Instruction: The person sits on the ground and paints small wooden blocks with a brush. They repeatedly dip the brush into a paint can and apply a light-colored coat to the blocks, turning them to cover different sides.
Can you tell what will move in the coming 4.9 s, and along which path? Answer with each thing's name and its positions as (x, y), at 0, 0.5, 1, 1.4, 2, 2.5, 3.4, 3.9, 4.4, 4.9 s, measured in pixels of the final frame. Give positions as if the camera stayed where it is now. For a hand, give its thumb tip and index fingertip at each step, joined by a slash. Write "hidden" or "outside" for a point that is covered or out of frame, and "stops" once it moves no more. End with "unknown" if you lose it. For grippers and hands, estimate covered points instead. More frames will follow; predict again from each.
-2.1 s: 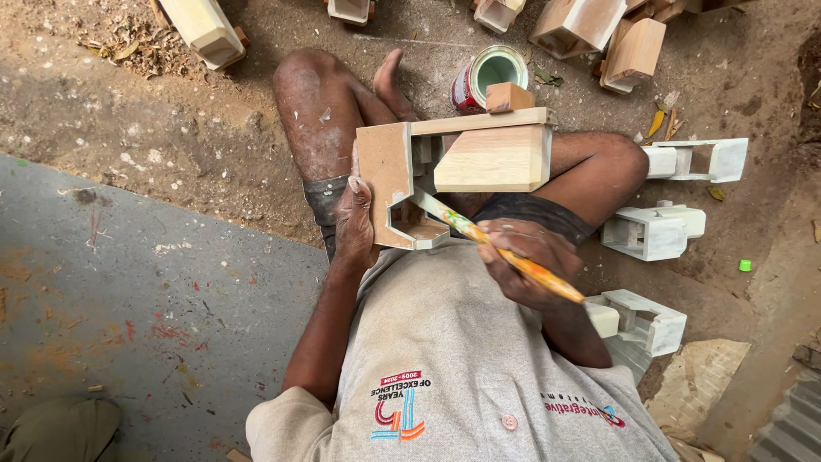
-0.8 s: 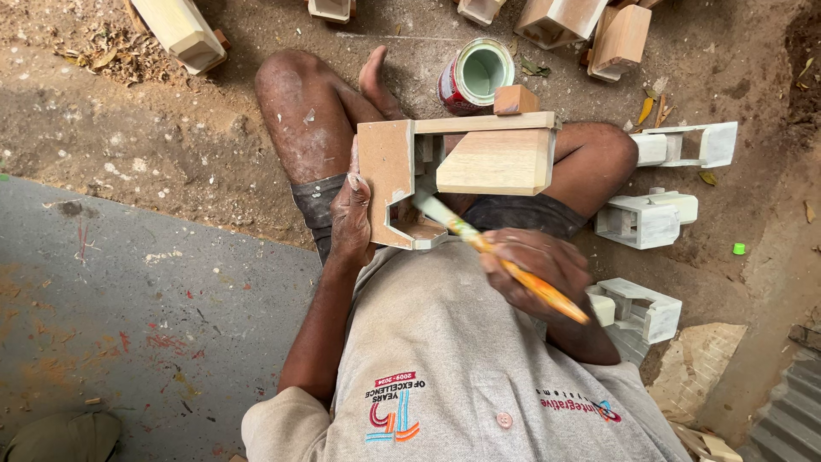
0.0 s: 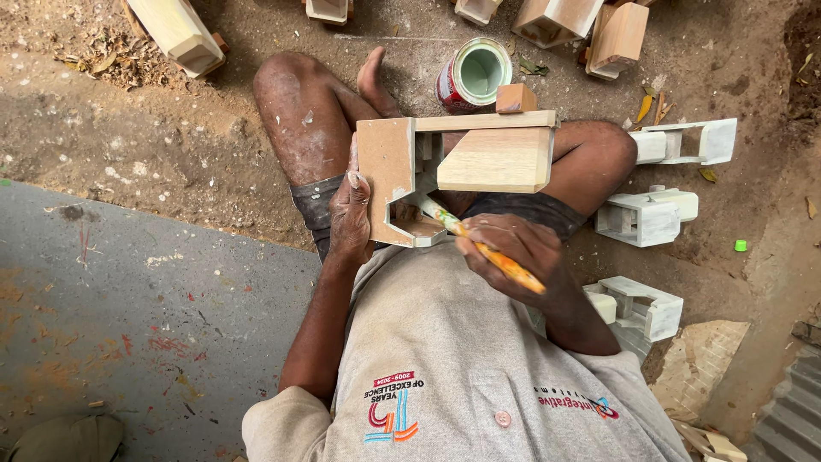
wooden toy truck body: (443, 164) (442, 164) (447, 166) (440, 167) (382, 142) (367, 158) (381, 152) (396, 143) (387, 139) (282, 120)
orange-handled paintbrush: (477, 241) (476, 244) (483, 236) (509, 246) (586, 148) (489, 82) (490, 67) (492, 65) (587, 51) (641, 59)
left hand: (356, 180)/(364, 151) (353, 178)/(359, 144) (356, 176)/(362, 145) (349, 179)/(360, 154) (304, 183)/(325, 158) (296, 198)/(321, 172) (339, 215)/(286, 142) (386, 215)/(340, 108) (371, 199)/(338, 124) (312, 193)/(252, 131)
right hand: (473, 255)/(480, 244) (483, 267)/(472, 241) (491, 248)/(476, 233) (529, 274)/(513, 246) (567, 146)/(553, 129) (444, 79)/(462, 88) (451, 65)/(482, 82) (454, 65)/(487, 82) (570, 27)/(548, 38) (689, 33)/(641, 44)

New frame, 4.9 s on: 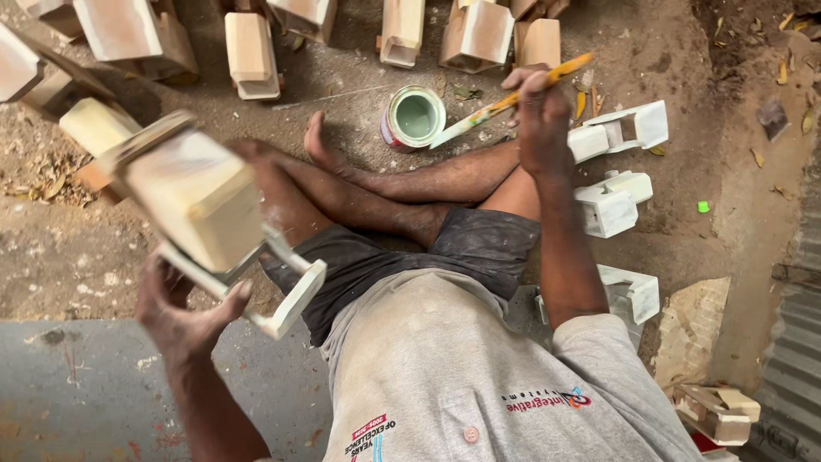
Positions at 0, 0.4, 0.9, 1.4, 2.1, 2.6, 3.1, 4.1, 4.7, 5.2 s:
wooden toy truck body: (205, 225) (148, 232) (172, 227) (205, 209) (288, 226) (320, 231) (331, 235) (319, 230) (327, 225) (317, 220)
orange-handled paintbrush: (511, 100) (453, 109) (444, 113) (471, 131) (543, 208) (482, 315) (438, 313) (460, 313) (443, 313) (447, 317)
left hand: (248, 283)/(179, 241) (210, 307)/(119, 276) (222, 303)/(115, 266) (219, 292)/(117, 254) (278, 284)/(162, 225) (297, 283)/(203, 218) (307, 290)/(222, 213) (295, 278)/(209, 203) (309, 279)/(227, 196) (293, 271)/(219, 188)
right hand: (538, 77)/(510, 85) (445, 98)/(448, 91) (430, 106)/(431, 105) (476, 126)/(481, 121) (586, 225)/(587, 217) (508, 318)/(515, 306) (452, 321)/(458, 311) (470, 304)/(475, 302) (456, 335)/(456, 313) (457, 327)/(462, 306)

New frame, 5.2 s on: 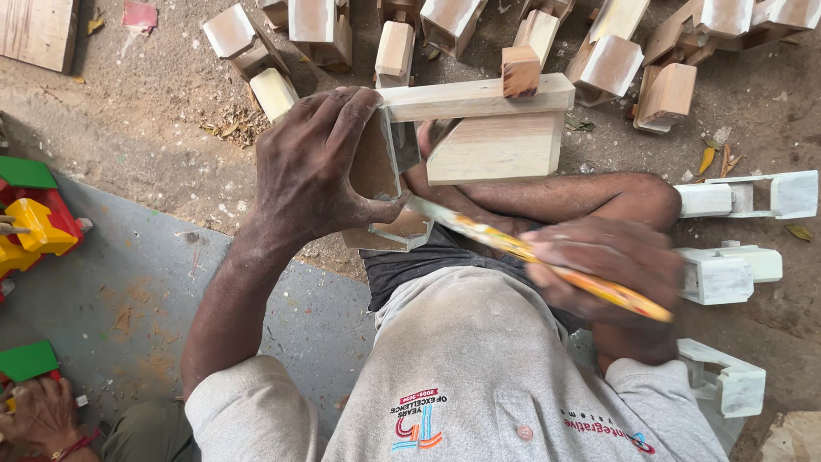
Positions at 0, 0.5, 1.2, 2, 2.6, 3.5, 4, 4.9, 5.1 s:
wooden toy truck body: (436, 151) (433, 144) (433, 123) (423, 107) (420, 109) (414, 116) (405, 116) (330, 133) (334, 146)
orange-handled paintbrush: (534, 254) (520, 246) (509, 221) (489, 217) (494, 218) (475, 240) (486, 256) (545, 233) (526, 239)
left hand: (401, 197)/(374, 96) (402, 191)/(370, 84) (402, 175)/(361, 61) (397, 165)/(357, 52) (390, 165)/(352, 63) (386, 168)/(343, 68) (382, 168)/(339, 71) (300, 170)/(339, 151) (313, 182)/(351, 177)
right hand: (541, 267)/(552, 247) (518, 248)/(531, 245) (508, 239)/(514, 234) (494, 231)/(504, 220) (498, 240)/(511, 234) (473, 255)/(488, 248) (493, 280)/(508, 277) (571, 267)/(588, 256) (554, 272)/(568, 261)

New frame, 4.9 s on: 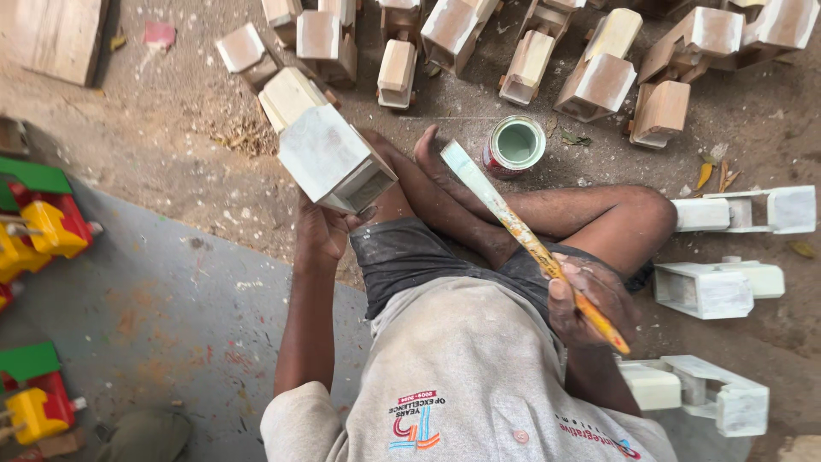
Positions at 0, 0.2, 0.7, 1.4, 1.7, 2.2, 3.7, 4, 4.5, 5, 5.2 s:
wooden toy truck body: (327, 144) (331, 156) (351, 165) (348, 173) (349, 172) (347, 168) (370, 149) stops
orange-handled paintbrush: (534, 245) (515, 251) (573, 207) (548, 144) (556, 139) (594, 160) (484, 238) (477, 234) stops
left hand: (295, 178)/(337, 162) (308, 191)/(349, 188) (320, 195)/(355, 215) (331, 202)/(355, 190) (332, 199)/(354, 192) (327, 198)/(351, 189) (364, 174)/(381, 180) (365, 173)/(377, 181) (363, 172)/(375, 180) (363, 173)/(349, 172) (365, 175)/(358, 175)
right hand: (559, 281)/(577, 270) (543, 285)/(557, 274) (590, 223)/(596, 217) (528, 130)/(537, 129) (548, 123)/(552, 127) (605, 149)/(607, 149) (491, 259)/(498, 252) (484, 259)/(490, 251) (487, 264)/(498, 257) (490, 261)/(495, 255) (481, 273)/(490, 263)

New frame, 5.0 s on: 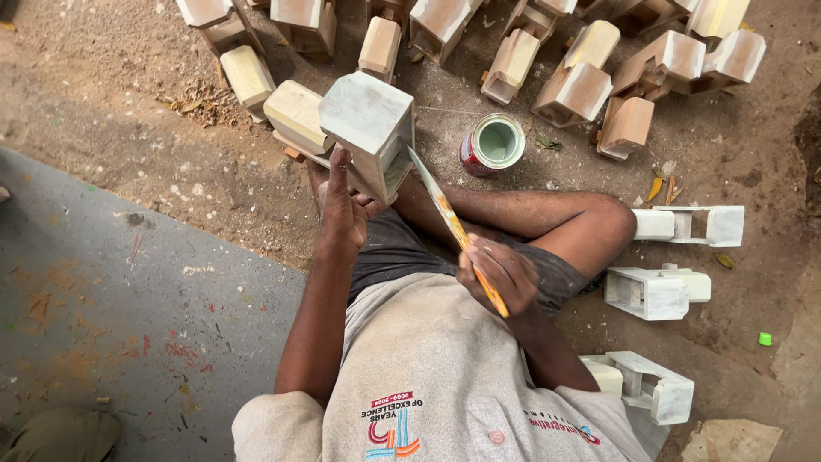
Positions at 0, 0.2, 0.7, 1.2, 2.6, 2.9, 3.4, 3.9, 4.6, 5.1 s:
wooden toy truck body: (346, 131) (347, 131) (350, 131) (346, 129) (331, 144) (332, 146) (323, 151) (306, 148) (337, 142) (340, 145)
orange-handled paintbrush: (455, 228) (454, 229) (444, 229) (457, 217) (556, 153) (533, 140) (561, 149) (596, 181) (492, 220) (462, 206)
left hand: (341, 157)/(320, 154) (342, 158)/(329, 158) (347, 158)/(359, 162) (345, 156)/(351, 165) (322, 176)/(341, 167) (317, 180)/(333, 160) (311, 175)/(329, 160) (281, 167)/(318, 160) (333, 171)/(352, 170) (350, 169)/(364, 176)
right hand: (467, 257)/(474, 252) (457, 268)/(469, 259) (451, 273)/(452, 254) (456, 257)/(469, 243) (560, 148)/(565, 144) (521, 126)/(530, 122) (571, 133)/(570, 135) (627, 174)/(624, 176) (513, 236)/(519, 231) (467, 224)/(472, 228)

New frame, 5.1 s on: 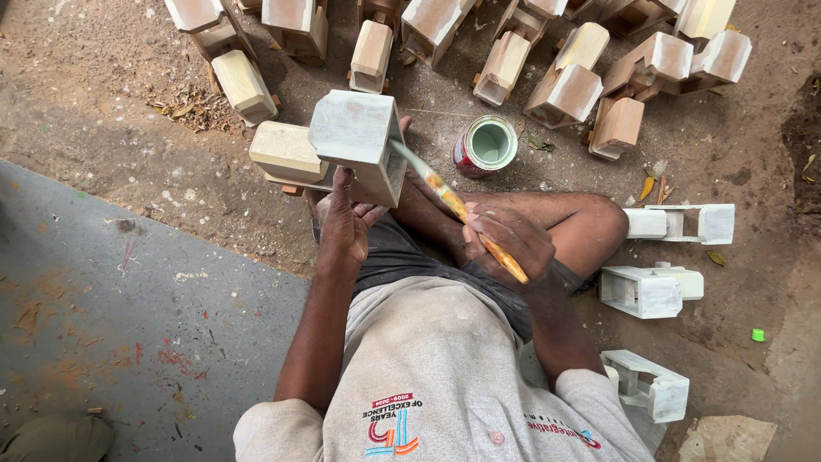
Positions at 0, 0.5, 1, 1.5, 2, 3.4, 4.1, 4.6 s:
wooden toy truck body: (333, 149) (336, 149) (336, 149) (339, 150) (337, 150) (322, 160) (310, 177) (323, 185)
orange-handled paintbrush: (458, 209) (460, 211) (458, 209) (460, 202) (468, 197) (473, 198) (459, 238) (477, 251)
left hand: (344, 174)/(358, 180) (348, 175)/(357, 179) (348, 175)/(356, 179) (352, 177)/(355, 182) (350, 177)/(354, 184) (302, 194)/(331, 187) (292, 211)/(325, 187) (310, 220)/(334, 194)
right hand: (464, 227)/(469, 232) (463, 235)/(469, 234) (460, 229)/(467, 231) (460, 222)/(468, 213) (466, 218)/(475, 222) (505, 227)/(507, 213) (484, 264)/(489, 257) (493, 263)/(493, 255)

